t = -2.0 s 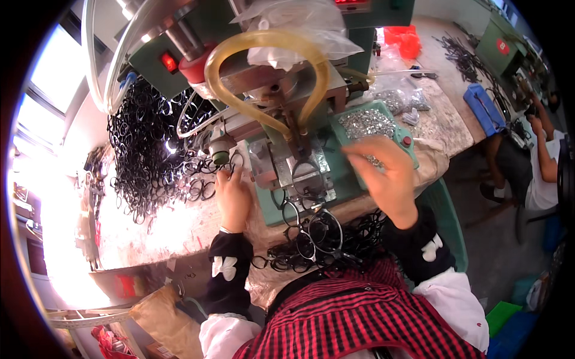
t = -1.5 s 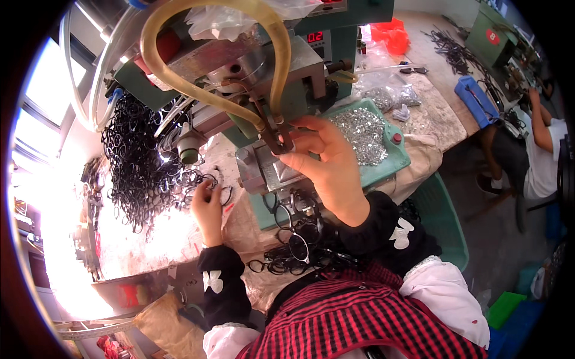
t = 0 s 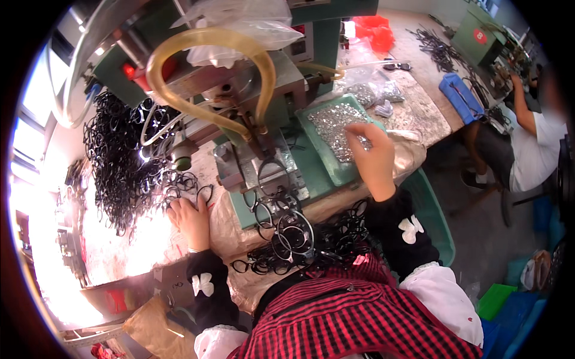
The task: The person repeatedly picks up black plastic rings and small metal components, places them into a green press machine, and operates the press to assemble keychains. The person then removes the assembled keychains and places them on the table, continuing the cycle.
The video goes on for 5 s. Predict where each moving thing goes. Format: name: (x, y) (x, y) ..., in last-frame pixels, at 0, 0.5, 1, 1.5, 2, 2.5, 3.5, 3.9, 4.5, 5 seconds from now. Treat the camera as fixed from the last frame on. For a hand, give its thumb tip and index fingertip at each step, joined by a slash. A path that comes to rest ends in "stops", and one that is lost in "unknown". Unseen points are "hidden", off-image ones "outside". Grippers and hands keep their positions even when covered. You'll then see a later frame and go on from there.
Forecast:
black eyeglass frame: (193, 200) (183, 190) (131, 182) (286, 203) (290, 204) (290, 204) hidden hidden hidden hidden
black eyeglass frame: hidden hidden hidden (170, 212) (170, 212) (183, 201) (147, 225) (288, 203) stops
left hand: (196, 197)/(187, 206) (191, 186)/(188, 186) (111, 171)/(152, 149) (292, 187)/(308, 209) (198, 234)/(203, 226) (178, 206)/(178, 196) (147, 233)/(145, 207) (286, 216)/(300, 205) (246, 249)/(243, 244) (170, 177)/(169, 184)
right hand: (352, 135)/(352, 129) (313, 154)/(311, 141) (274, 154)/(281, 116) (341, 137)/(344, 131) (378, 129)/(374, 127) (357, 136)/(358, 132) (270, 155)/(277, 126) (345, 138)/(346, 130) (367, 126)/(365, 122) (344, 130)/(342, 125)

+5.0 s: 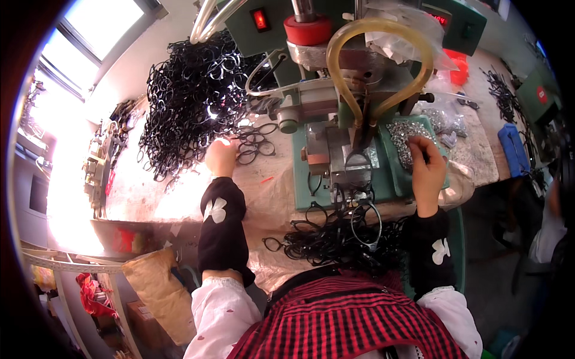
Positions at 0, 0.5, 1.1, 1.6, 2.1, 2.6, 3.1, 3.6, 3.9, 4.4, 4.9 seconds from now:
black eyeglass frame: (235, 153) (245, 165) (277, 150) (362, 200) (363, 199) (363, 199) (363, 199) hidden hidden hidden hidden
black eyeglass frame: hidden hidden hidden (244, 160) (244, 160) (236, 165) (245, 162) (256, 124) (354, 195) (368, 196) (365, 198)
left hand: (231, 141)/(227, 147) (237, 159)/(238, 159) (281, 157)/(294, 140) (348, 211)/(373, 202) (195, 174)/(194, 166) (237, 169)/(235, 166) (243, 157)/(246, 154) (260, 132)/(263, 108) (345, 207)/(367, 197) (354, 212)/(376, 199) (244, 142)/(249, 136)
right hand: (416, 147)/(415, 143) (392, 153)/(391, 145) (370, 156)/(380, 123) (407, 149)/(410, 147) (422, 155)/(425, 152) (428, 160)/(429, 157) (373, 148)/(381, 141) (357, 146)/(368, 122) (410, 158)/(412, 149) (408, 146)/(409, 139) (413, 151)/(412, 144)

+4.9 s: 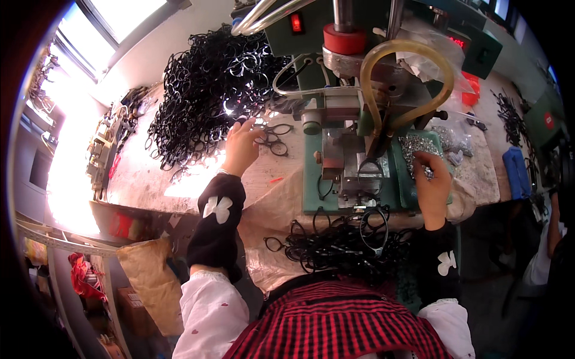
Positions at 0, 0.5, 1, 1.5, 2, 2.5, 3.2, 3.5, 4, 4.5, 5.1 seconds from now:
black eyeglass frame: (252, 130) (237, 156) (261, 166) (374, 208) (371, 204) (371, 204) (371, 204) hidden hidden hidden hidden
black eyeglass frame: hidden hidden hidden hidden hidden hidden (251, 144) (244, 143) (369, 207) stops
left hand: (256, 142)/(261, 136) (235, 149)/(242, 142) (246, 151)/(268, 160) (380, 194)/(384, 216) (358, 213)/(349, 208) (263, 156)/(264, 151) (248, 143)/(248, 144) (227, 150)/(238, 137) (358, 217)/(379, 208) (246, 173)/(245, 156) (179, 156)/(178, 162)
right hand: (420, 165)/(420, 157) (441, 202)/(443, 193) (378, 158)/(392, 132) (410, 166)/(414, 152) (430, 171)/(432, 166) (428, 168)/(429, 161) (384, 159)/(393, 143) (371, 156)/(384, 131) (419, 170)/(422, 166) (445, 170)/(439, 167) (447, 199)/(449, 192)

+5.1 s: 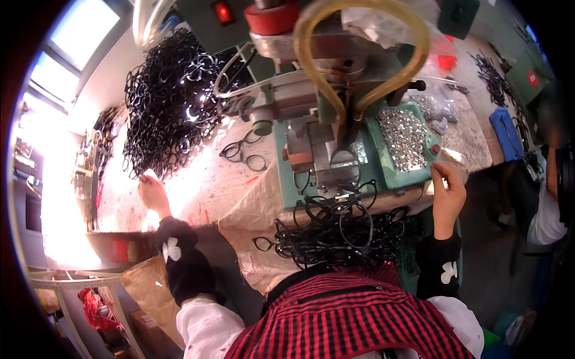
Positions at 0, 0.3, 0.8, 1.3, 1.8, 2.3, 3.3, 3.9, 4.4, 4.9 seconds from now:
black eyeglass frame: (148, 172) (184, 166) (239, 196) (346, 195) (351, 195) (351, 195) hidden hidden hidden hidden
black eyeglass frame: (243, 142) (243, 142) (243, 142) (243, 142) (243, 142) (239, 141) (259, 195) (342, 195) stops
left hand: (154, 171)/(154, 177) (187, 166)/(184, 169) (216, 174)/(248, 179) (354, 177)/(363, 202) (238, 202)/(241, 199) (232, 145)/(229, 133) (277, 214)/(279, 196) (332, 209)/(359, 200) (215, 133)/(206, 138) (156, 184)/(164, 187)
right hand: (434, 170)/(435, 164) (383, 152)/(385, 140) (347, 145)/(357, 109) (399, 145)/(403, 140) (429, 140)/(426, 136) (413, 147)/(414, 141) (351, 147)/(356, 119) (402, 141)/(405, 135) (395, 139)/(396, 132) (439, 179)/(442, 174)

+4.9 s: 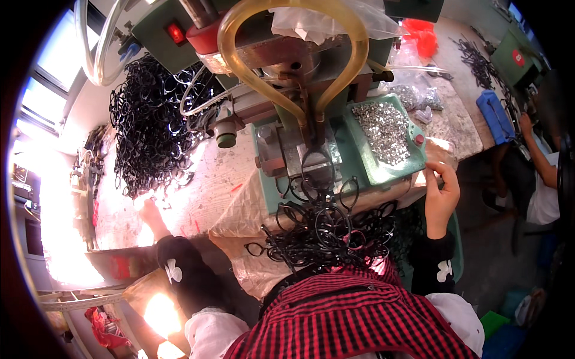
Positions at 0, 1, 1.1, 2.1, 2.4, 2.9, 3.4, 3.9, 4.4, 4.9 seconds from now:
black eyeglass frame: (144, 197) (323, 192) (323, 191) (324, 197) (324, 197) (324, 197) hidden hidden hidden hidden
black eyeglass frame: (227, 167) (227, 167) (227, 167) (209, 160) (209, 188) (224, 188) (325, 196) (332, 196) (323, 197) (323, 197)
black eyeglass frame: hidden hidden hidden hidden hidden hidden hidden hidden (171, 167) (196, 157)
left hand: (147, 198)/(155, 200) (308, 216)/(330, 203) (311, 215)/(333, 201) (208, 167)/(205, 166) (179, 174)/(195, 173) (221, 200)/(221, 198) (365, 243)/(338, 237) (349, 249)/(338, 233) (182, 166)/(174, 170) (200, 157)/(200, 159)
right hand: (427, 171)/(429, 165) (369, 137)/(369, 122) (377, 137)/(378, 125) (393, 140)/(393, 133) (398, 168)/(399, 160) (327, 141)/(336, 113) (367, 143)/(367, 125) (377, 132)/(378, 127) (385, 129)/(386, 125) (379, 159)/(380, 150)

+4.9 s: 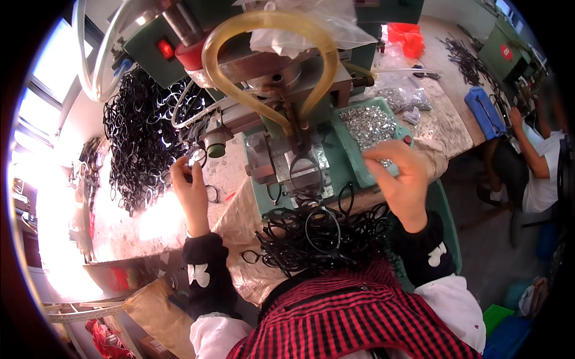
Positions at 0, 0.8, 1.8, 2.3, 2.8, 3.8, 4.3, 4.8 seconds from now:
black eyeglass frame: (192, 165) (311, 200) (317, 202) (317, 202) (317, 202) hidden hidden hidden
black eyeglass frame: hidden hidden hidden (161, 187) (196, 167) (320, 201) stops
left hand: (196, 165)/(196, 167) (304, 220)/(321, 204) (183, 183)/(177, 181) (164, 182)/(165, 179) (186, 164)/(187, 155) (305, 227)/(312, 217) (213, 154)/(211, 143) (147, 189)/(148, 192)
right hand: (370, 162)/(370, 154) (353, 148)/(351, 130) (376, 125)/(377, 119) (396, 163)/(397, 156) (313, 148)/(321, 117) (375, 132)/(375, 126) (365, 125)/(366, 118) (391, 161)/(391, 153)

